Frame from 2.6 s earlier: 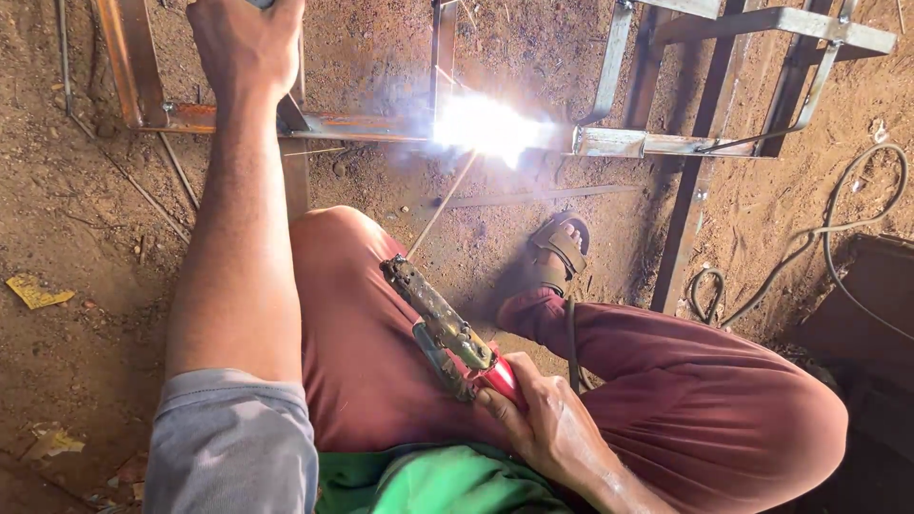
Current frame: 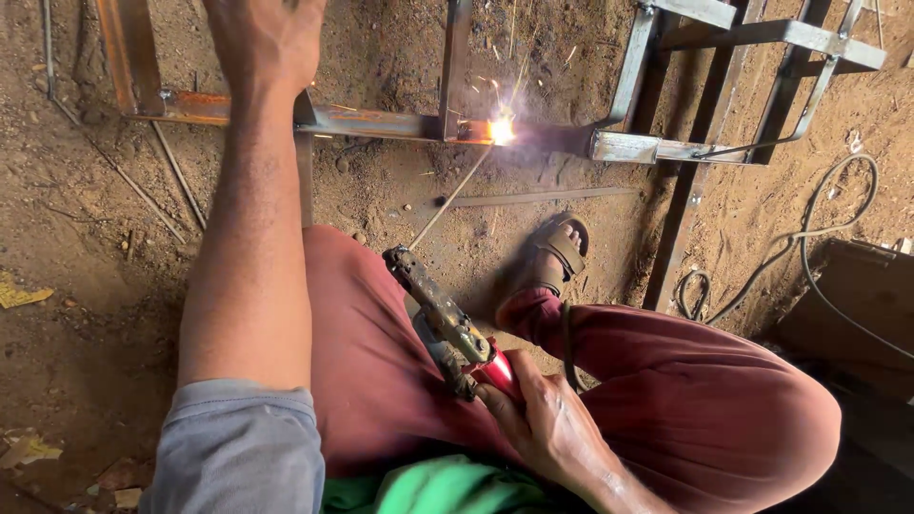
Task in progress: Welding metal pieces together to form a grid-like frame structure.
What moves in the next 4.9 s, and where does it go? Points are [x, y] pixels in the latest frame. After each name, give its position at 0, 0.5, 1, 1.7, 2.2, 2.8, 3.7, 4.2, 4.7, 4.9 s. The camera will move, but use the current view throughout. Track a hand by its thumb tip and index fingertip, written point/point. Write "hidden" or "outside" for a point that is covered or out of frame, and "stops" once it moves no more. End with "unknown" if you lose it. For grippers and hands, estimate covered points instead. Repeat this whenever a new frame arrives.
red-handled electrode holder with welding rod: [454, 328] [462, 320] [470, 314] [475, 318] [473, 317] [474, 318] [478, 313] [478, 306] [477, 302] [478, 298]
right hand: [485, 393]/[498, 371] [490, 383]/[504, 357] [497, 376]/[515, 365] [502, 385]/[523, 364] [501, 382]/[529, 375] [504, 383]/[511, 356] [506, 380]/[529, 375] [508, 377]/[526, 367] [510, 375]/[528, 369] [512, 370]/[530, 365]

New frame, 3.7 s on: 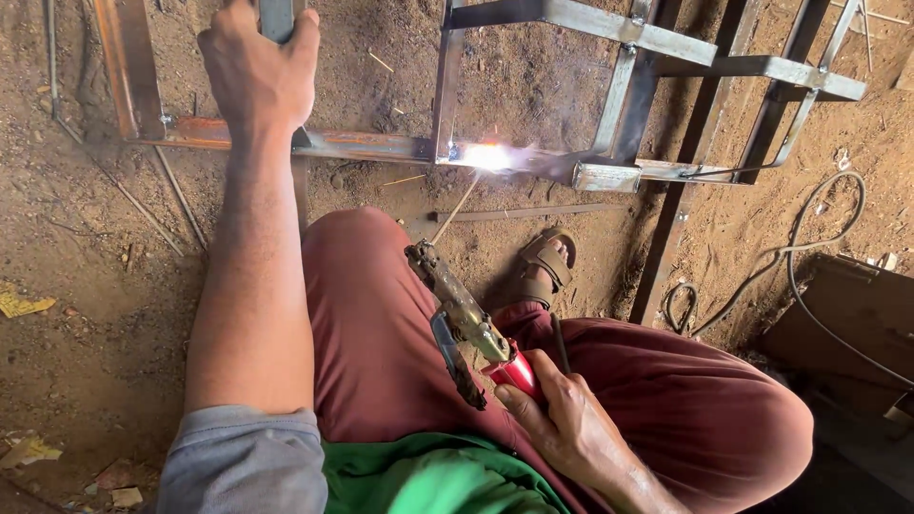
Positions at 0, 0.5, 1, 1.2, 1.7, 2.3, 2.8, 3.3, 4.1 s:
red-handled electrode holder with welding rod: [471, 323] [471, 316] [470, 312] [471, 308] [472, 301] [493, 282] [870, 362] [844, 326] [828, 323]
left hand: [310, 18]/[270, 13] [297, 19]/[271, 21] [297, 25]/[271, 26] [294, 23]/[274, 34] [294, 26]/[267, 33] [284, 22]/[260, 27] outside outside [380, 186]/[388, 152]
right hand: [500, 389]/[522, 383] [501, 386]/[519, 376] [503, 385]/[521, 378] [505, 379]/[523, 374] [507, 373]/[514, 363] [522, 358]/[519, 319] [808, 358]/[847, 340] [727, 311]/[765, 318] [738, 323]/[754, 315]

